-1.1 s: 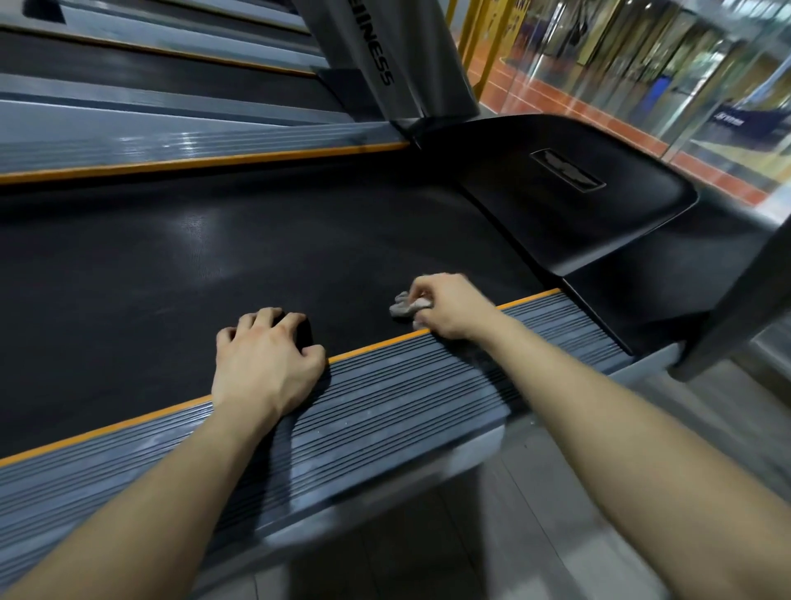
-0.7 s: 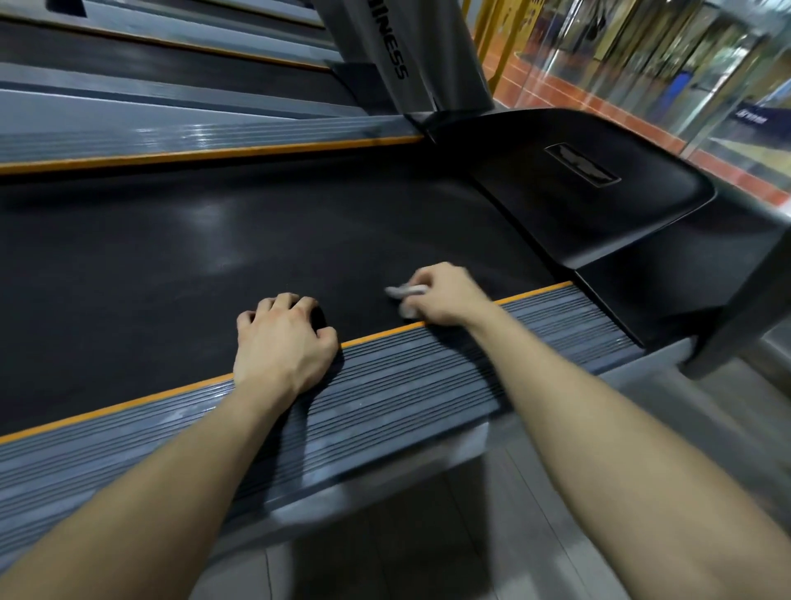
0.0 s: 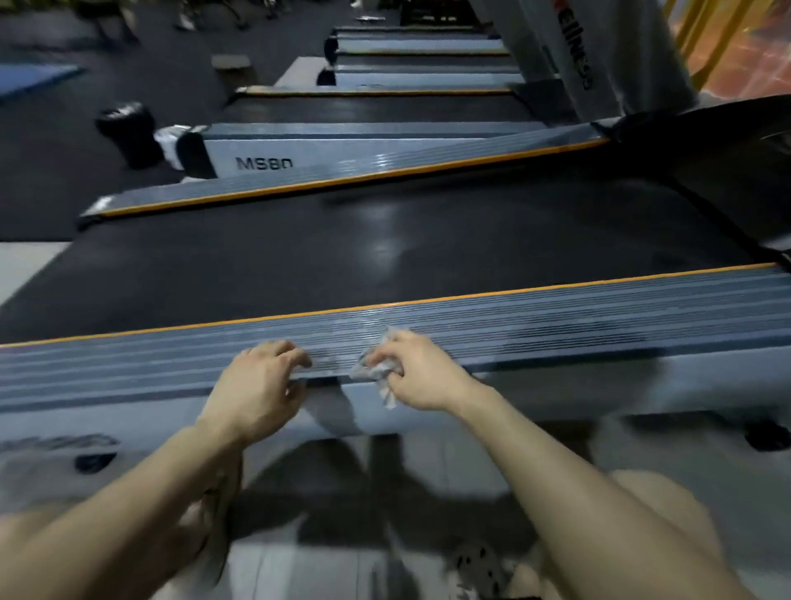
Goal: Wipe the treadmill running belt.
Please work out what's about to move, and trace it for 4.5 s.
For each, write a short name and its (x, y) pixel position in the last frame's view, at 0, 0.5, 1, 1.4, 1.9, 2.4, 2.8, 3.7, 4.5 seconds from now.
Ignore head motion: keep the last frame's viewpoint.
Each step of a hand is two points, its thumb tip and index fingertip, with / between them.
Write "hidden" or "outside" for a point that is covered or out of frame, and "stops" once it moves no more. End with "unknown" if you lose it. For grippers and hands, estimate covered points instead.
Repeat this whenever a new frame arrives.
crumpled white wet wipe: (378, 367) (257, 369) outside outside outside outside outside outside outside
left hand: (301, 381)/(305, 375) (148, 435)/(144, 421) outside outside outside outside outside outside outside
right hand: (396, 376)/(369, 366) (264, 386)/(241, 373) outside outside outside outside outside outside outside

